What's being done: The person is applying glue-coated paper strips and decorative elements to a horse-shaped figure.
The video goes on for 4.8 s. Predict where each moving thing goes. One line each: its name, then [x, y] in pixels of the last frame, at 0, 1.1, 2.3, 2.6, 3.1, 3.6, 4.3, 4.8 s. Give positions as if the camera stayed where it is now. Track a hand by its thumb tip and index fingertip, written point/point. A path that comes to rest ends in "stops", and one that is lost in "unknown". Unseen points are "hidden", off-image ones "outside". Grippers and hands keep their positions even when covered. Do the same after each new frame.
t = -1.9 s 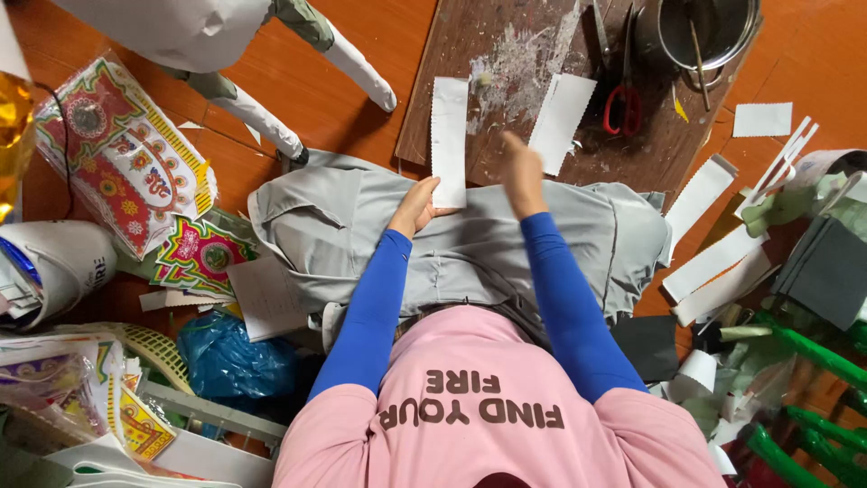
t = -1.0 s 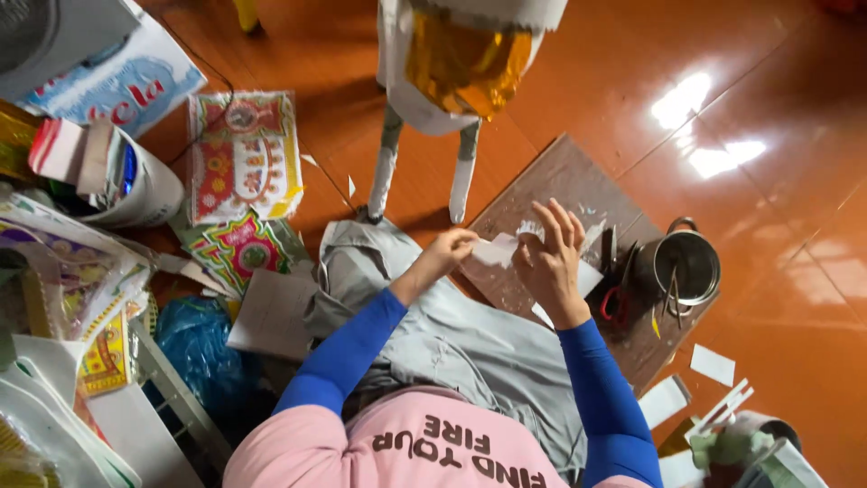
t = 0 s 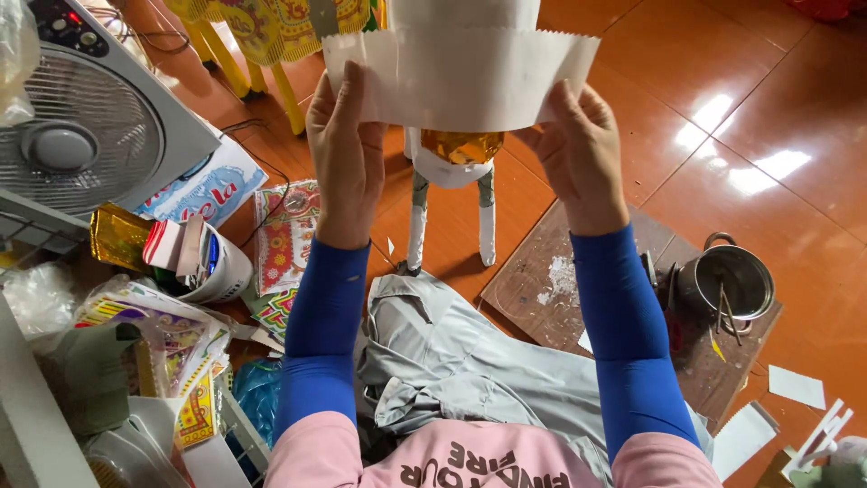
white serrated paper strip: [458, 81] [454, 88] [453, 104] [452, 113] [428, 127] hidden hidden hidden
paper horse figure: [455, 146] [457, 96] [453, 96] [452, 98] [426, 134] [382, 168] [406, 148] [425, 149]
left hand: [348, 73]/[361, 64] [389, 60]/[373, 32] [363, 91]/[405, 48] [369, 99]/[412, 66] [338, 124]/[400, 106] [469, 222]/[448, 202] [402, 187]/[402, 189] [391, 172]/[323, 170]
right hand: [568, 82]/[542, 78] [521, 82]/[495, 69] [527, 105]/[532, 49] [523, 115]/[528, 62] [474, 169]/[457, 139] [648, 362]/[631, 349] [658, 370]/[644, 354] [655, 366]/[641, 353]

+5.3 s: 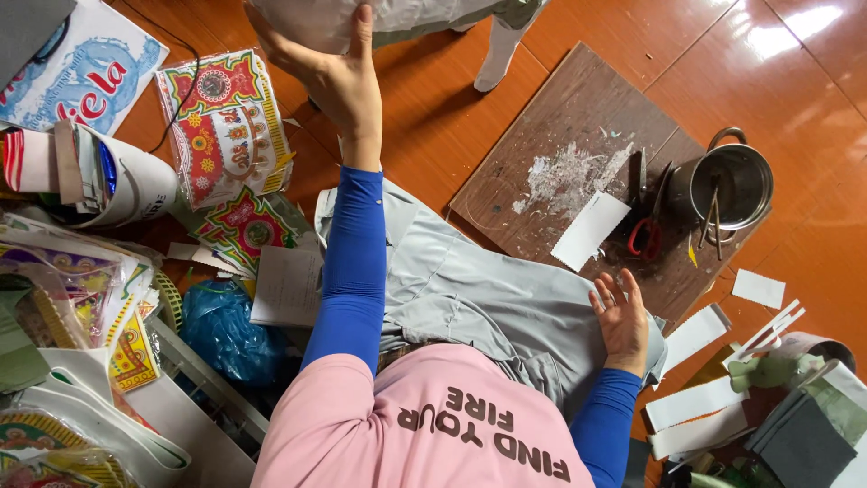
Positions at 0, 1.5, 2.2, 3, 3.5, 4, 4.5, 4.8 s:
paper horse figure: [386, 16] [438, 31] [650, 35] [512, 65] stops
white handwritten notebook: [287, 286] [287, 286] [287, 286] [287, 286] [287, 286] [278, 294] [261, 258] [193, 227]
left hand: [369, 12]/[251, 14] [355, 145]/[339, 122] [432, 44]/outside [260, 240]/[244, 233] [263, 301]/[252, 309] [269, 312]/[265, 321] [262, 258]/[253, 258] [190, 229]/[182, 225]
right hand: [637, 287]/[625, 269] [498, 128]/[530, 91] [542, 205]/[551, 193] [541, 233]/[518, 226] [492, 274]/[469, 273] [484, 272]/[468, 271] [460, 282]/[454, 276] [450, 291]/[451, 295]

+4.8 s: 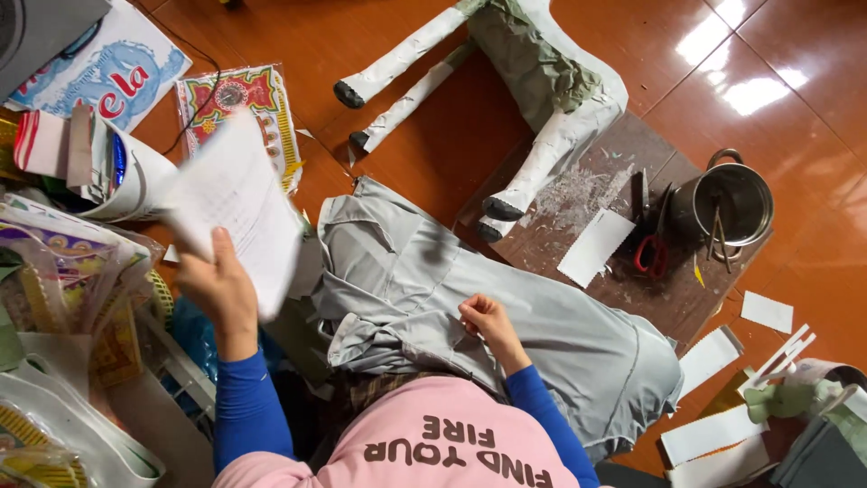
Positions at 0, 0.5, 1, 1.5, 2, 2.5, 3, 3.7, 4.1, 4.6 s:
white handwritten notebook: [237, 210] [378, 261] [380, 271] [379, 273] [388, 282] [387, 283] [342, 282] [256, 336] stops
loose handwritten notebook page: hidden hidden hidden hidden [353, 276] [349, 310] [532, 345] [478, 339] stops
left hand: [220, 228]/[211, 226] [347, 266]/[346, 258] [317, 253]/[316, 241] [317, 255]/[316, 245] [317, 249]/[320, 250] [336, 260]/[340, 258] [276, 267]/[280, 258] [416, 368]/[420, 360] [353, 271]/[348, 278] [318, 224]/[308, 208]
right hand: [462, 305]/[463, 310] [409, 253]/[413, 213] [373, 290]/[375, 249] [388, 269]/[377, 242] [369, 301]/[336, 272] [377, 324]/[338, 312] [561, 321]/[551, 308] [501, 310]/[485, 307] stops

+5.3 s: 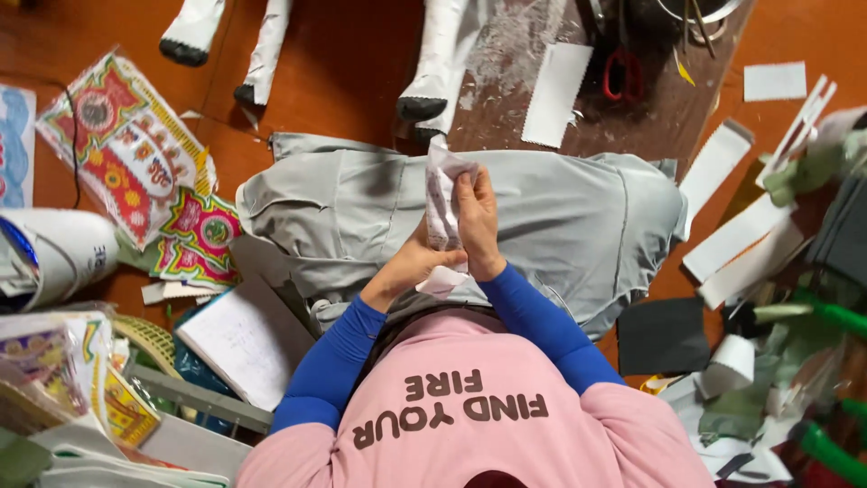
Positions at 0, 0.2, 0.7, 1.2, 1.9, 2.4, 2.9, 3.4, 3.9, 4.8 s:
paper horse figure: [436, 41] [436, 41] [436, 41] [436, 41] [436, 41] [436, 41] outside [396, 0] [406, 18] [410, 29]
loose handwritten notebook page: [444, 210] [463, 208] [452, 256] [426, 190] [428, 176] [328, 196] [316, 197] [334, 133] hidden hidden
left hand: [465, 257]/[455, 203] [463, 249]/[463, 218] [423, 248]/[419, 244] [397, 163]/[403, 170] [463, 180]/[434, 146] [340, 187]/[331, 186] [321, 182]/[329, 188] [343, 129]/[337, 137] [473, 144]/[485, 120] [458, 153]/[463, 150]
right hand: [467, 175]/[460, 169] [502, 166]/[508, 161] [443, 250]/[449, 242] [532, 144]/[517, 153] [424, 194]/[434, 151] [475, 126]/[471, 68] [456, 68]/[450, 24] [575, 186]/[591, 139] [552, 192]/[568, 141] [540, 197]/[558, 147]

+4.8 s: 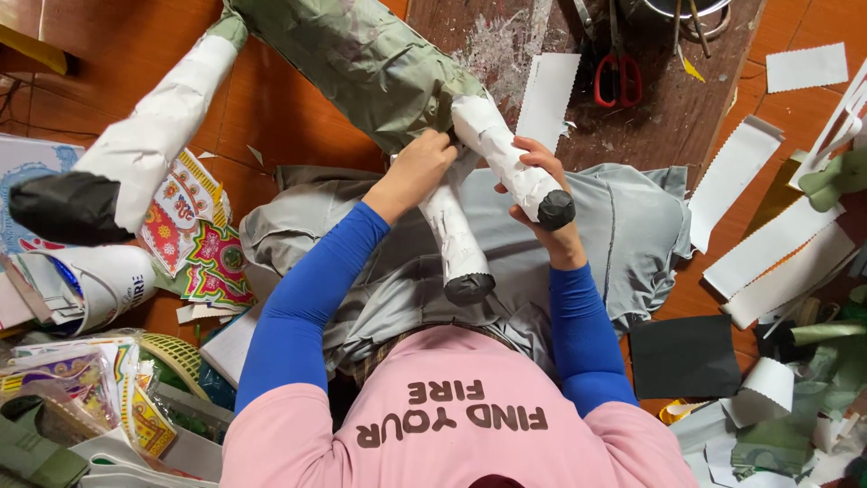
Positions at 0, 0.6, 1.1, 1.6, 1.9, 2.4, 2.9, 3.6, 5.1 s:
paper horse figure: [363, 65] [369, 65] [373, 59] [374, 65] [370, 62] [349, 58] [306, 74] [323, 93] [305, 124]
left hand: [441, 167]/[447, 163] [451, 139]/[457, 128] [447, 157]/[455, 142] [450, 158]/[454, 151] [450, 142]/[450, 142] [423, 116]/[445, 63] [231, 62]/[172, 33] [182, 170]/[141, 153] [125, 88]/[131, 93]
right hand: [506, 211]/[523, 158] [513, 210]/[527, 157] [509, 214]/[527, 159] [510, 209]/[531, 153] [503, 219]/[519, 162] [507, 222]/[524, 163] [497, 201]/[542, 131] [602, 183]/[596, 142] [573, 102]/[560, 56]

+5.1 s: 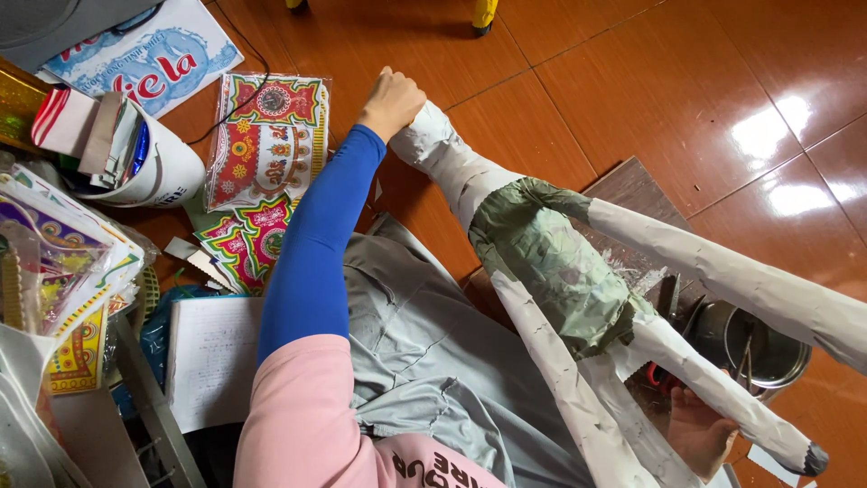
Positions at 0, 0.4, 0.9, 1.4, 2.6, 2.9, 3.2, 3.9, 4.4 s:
left hand: [413, 98]/[409, 103] [408, 94]/[411, 94] [419, 114]/[414, 117] [410, 98]/[386, 95] [389, 96]/[385, 99] [381, 96]/[382, 95] [408, 119]/[406, 118] [402, 88]/[405, 73] [408, 90]/[406, 91]

